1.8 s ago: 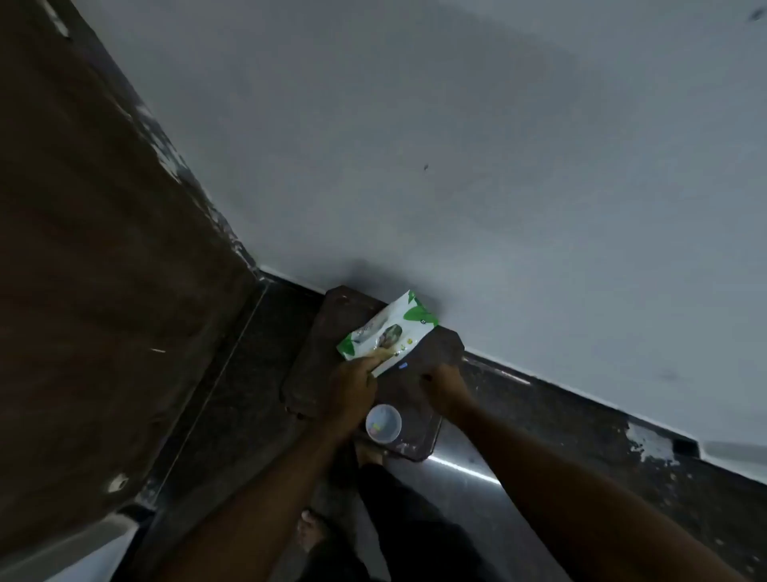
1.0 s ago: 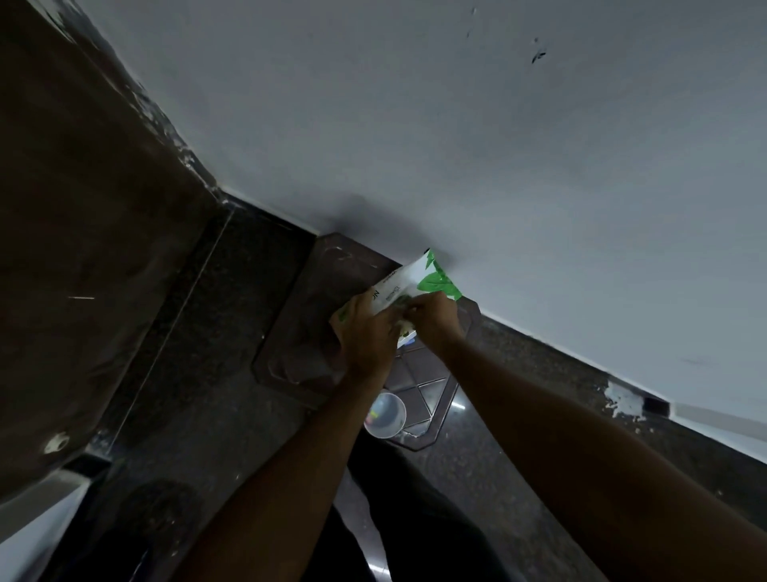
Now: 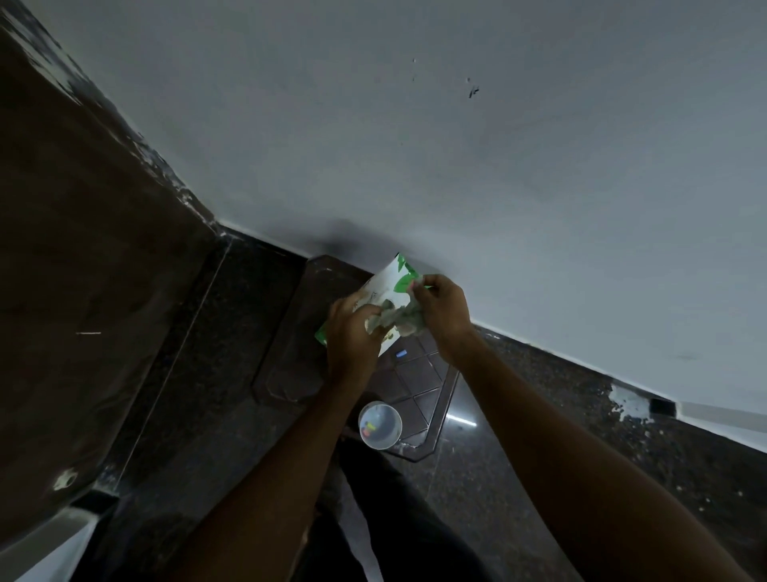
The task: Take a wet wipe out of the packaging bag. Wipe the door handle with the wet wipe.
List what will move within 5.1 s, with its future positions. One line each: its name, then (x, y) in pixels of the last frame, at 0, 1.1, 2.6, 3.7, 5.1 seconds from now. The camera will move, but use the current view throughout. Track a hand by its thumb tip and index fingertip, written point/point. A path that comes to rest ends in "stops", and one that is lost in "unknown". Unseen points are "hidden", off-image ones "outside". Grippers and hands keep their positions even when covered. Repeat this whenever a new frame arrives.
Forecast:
green and white wet wipe packet: (379, 306) (364, 359) hidden hidden hidden
crumpled pale green wet wipe: (400, 318) (324, 319) hidden hidden hidden
left hand: (386, 324)/(379, 315) (313, 332)/(309, 317) unknown
right hand: (416, 286)/(410, 287) (350, 324)/(335, 306) unknown

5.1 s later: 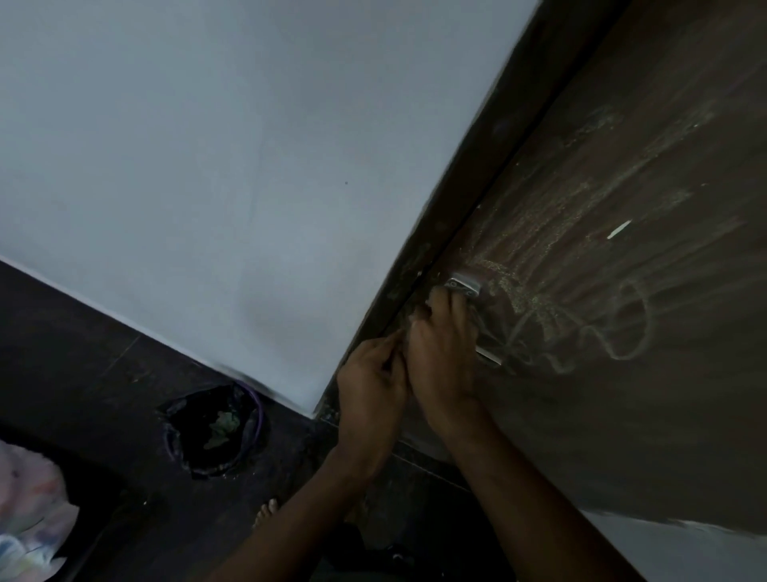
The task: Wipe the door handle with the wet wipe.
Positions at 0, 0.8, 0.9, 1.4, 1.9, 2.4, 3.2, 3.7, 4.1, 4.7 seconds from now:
crumpled pale green wet wipe: (421, 312) (426, 313) (431, 311) (443, 320) (471, 345) (491, 361) (454, 353) (450, 347) (449, 341) (425, 330)
left hand: (398, 353)/(406, 330) (414, 335)/(416, 322) (411, 333)/(415, 319) (408, 345)/(417, 329) (432, 350)/(438, 333) (445, 349)/(448, 332) (442, 361)/(446, 352) (434, 340)/(434, 335) (440, 342)/(441, 336) (426, 336)/(425, 316)
right hand: (423, 329)/(419, 330) (431, 334)/(429, 311) (437, 334)/(436, 310) (450, 326)/(456, 318) (474, 355)/(482, 341) (494, 366)/(503, 353) (455, 358)/(456, 356) (451, 349)/(452, 347) (458, 343)/(457, 344) (437, 337)/(436, 330)

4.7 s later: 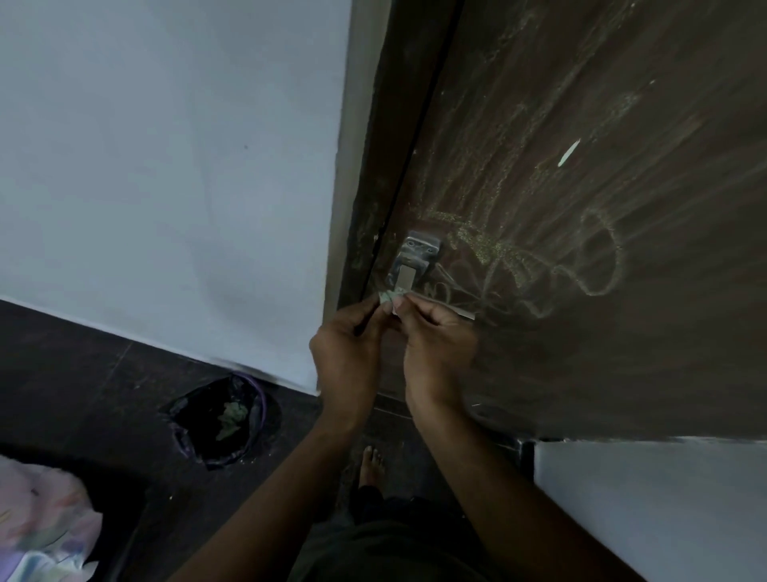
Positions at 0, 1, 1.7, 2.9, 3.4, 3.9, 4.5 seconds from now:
crumpled pale green wet wipe: (387, 298) (388, 296) (387, 297) (434, 327) (427, 320) (414, 271) (408, 255)
left hand: (388, 304)/(383, 283) (385, 298)/(396, 297) (391, 311)/(400, 302) (428, 334)/(444, 324) (418, 325)/(420, 312) (385, 291)/(388, 287) (381, 279)/(385, 266)
right hand: (401, 302)/(401, 295) (423, 351)/(413, 343) (426, 344)/(418, 340) (475, 345)/(472, 323) (447, 318)/(449, 293) (423, 283)/(429, 267) (423, 249)/(423, 263)

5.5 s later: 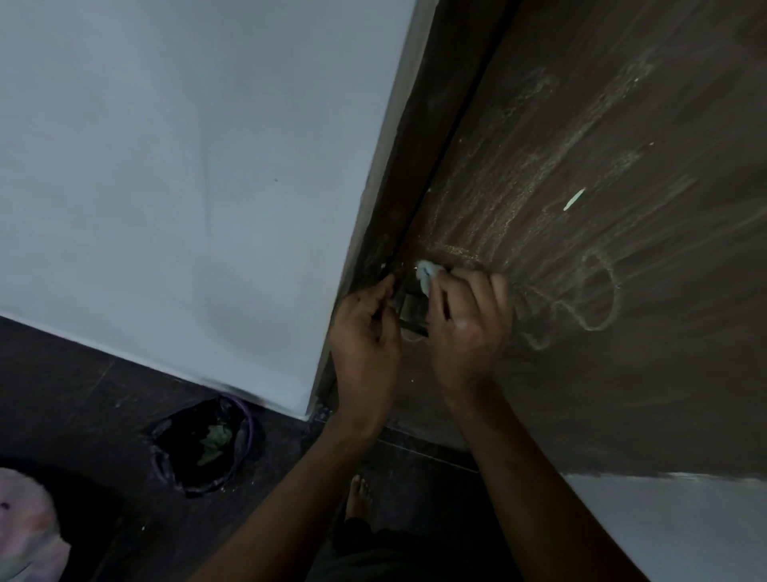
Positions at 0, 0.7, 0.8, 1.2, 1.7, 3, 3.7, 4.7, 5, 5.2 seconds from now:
crumpled pale green wet wipe: (427, 275) (431, 300) (431, 295) (433, 297) (425, 308) (397, 286) (390, 315) (387, 284) (398, 283) (395, 289)
left hand: (385, 305)/(387, 273) (398, 309)/(401, 281) (401, 309)/(400, 286) (391, 313)/(394, 299) (421, 336)/(433, 327) (383, 310)/(384, 291) (410, 332)/(414, 336) (396, 303)/(393, 291) (396, 299)/(397, 277) (387, 308)/(392, 288)
right hand: (445, 268)/(442, 277) (435, 311)/(441, 303) (435, 304)/(443, 296) (443, 299)/(448, 291) (439, 307)/(434, 327) (442, 316)/(431, 313) (453, 368)/(436, 363) (463, 347)/(443, 347) (456, 342)/(434, 343) (456, 341)/(434, 343)

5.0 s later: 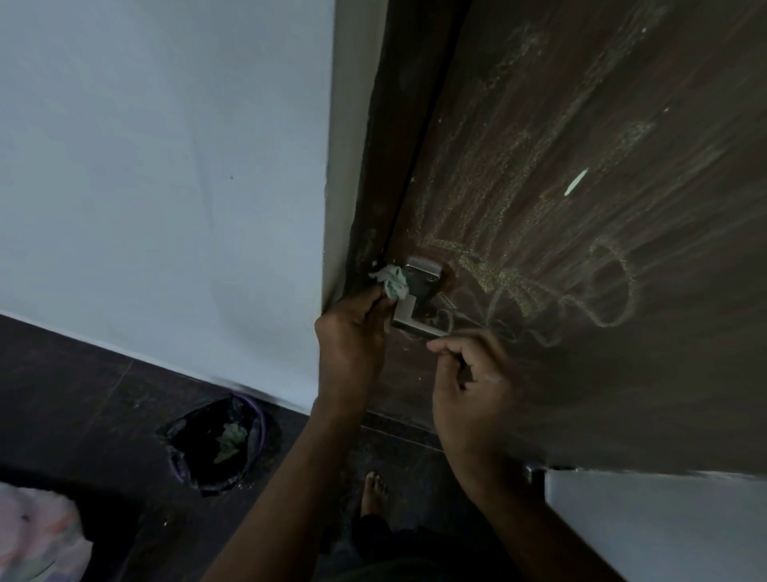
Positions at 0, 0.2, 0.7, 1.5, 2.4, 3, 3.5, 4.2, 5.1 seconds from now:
crumpled pale green wet wipe: (392, 281) (389, 286) (398, 274) (446, 286) (381, 292) (428, 316) (428, 304) (439, 282) (419, 260)
left hand: (390, 298)/(390, 275) (382, 308)/(387, 286) (388, 292)/(393, 279) (417, 305)/(429, 280) (378, 305)/(376, 292) (423, 339)/(431, 330) (423, 336)/(439, 329) (392, 288)/(393, 263) (389, 297)/(387, 268)
right hand: (453, 345)/(430, 345) (453, 343)/(429, 345) (450, 343)/(429, 344) (475, 345)/(451, 343) (465, 357)/(448, 352) (459, 373)/(447, 365) (428, 297)/(432, 321) (449, 279)/(446, 277) (411, 273)/(416, 258)

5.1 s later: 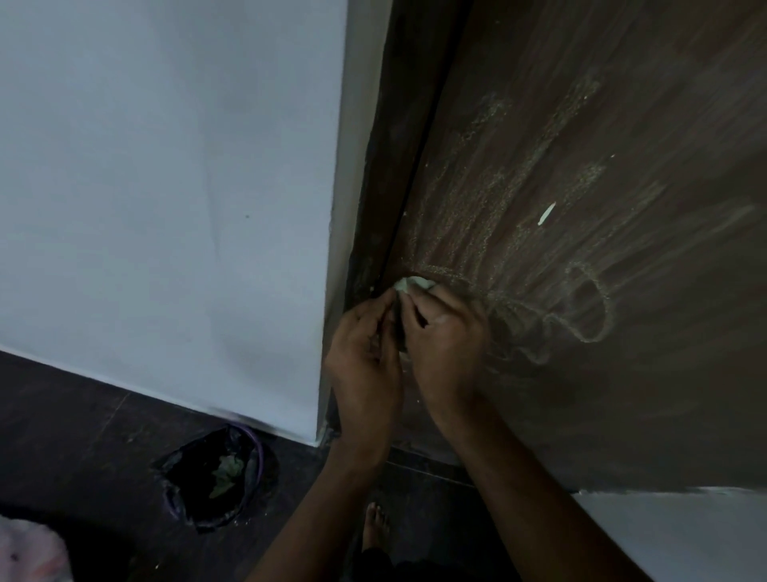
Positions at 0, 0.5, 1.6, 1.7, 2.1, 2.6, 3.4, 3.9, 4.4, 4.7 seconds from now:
crumpled pale green wet wipe: (413, 284) (402, 280) (399, 338) (401, 332) (435, 361) (472, 370) (422, 360) (385, 344) (428, 343) (437, 341)
left hand: (387, 319)/(385, 292) (382, 312)/(380, 284) (375, 340)/(374, 322) (375, 345)/(375, 328) (402, 364)/(399, 349) (415, 364)/(414, 346) (400, 370)/(399, 353) (374, 358)/(372, 328) (368, 369)/(375, 340) (380, 366)/(390, 338)
right hand: (407, 297)/(411, 282) (402, 295)/(404, 281) (398, 357)/(401, 358) (401, 352)/(404, 352) (431, 383)/(438, 380) (465, 385)/(472, 386) (418, 371)/(418, 361) (383, 355)/(380, 346) (416, 365)/(422, 362) (422, 363)/(423, 349)

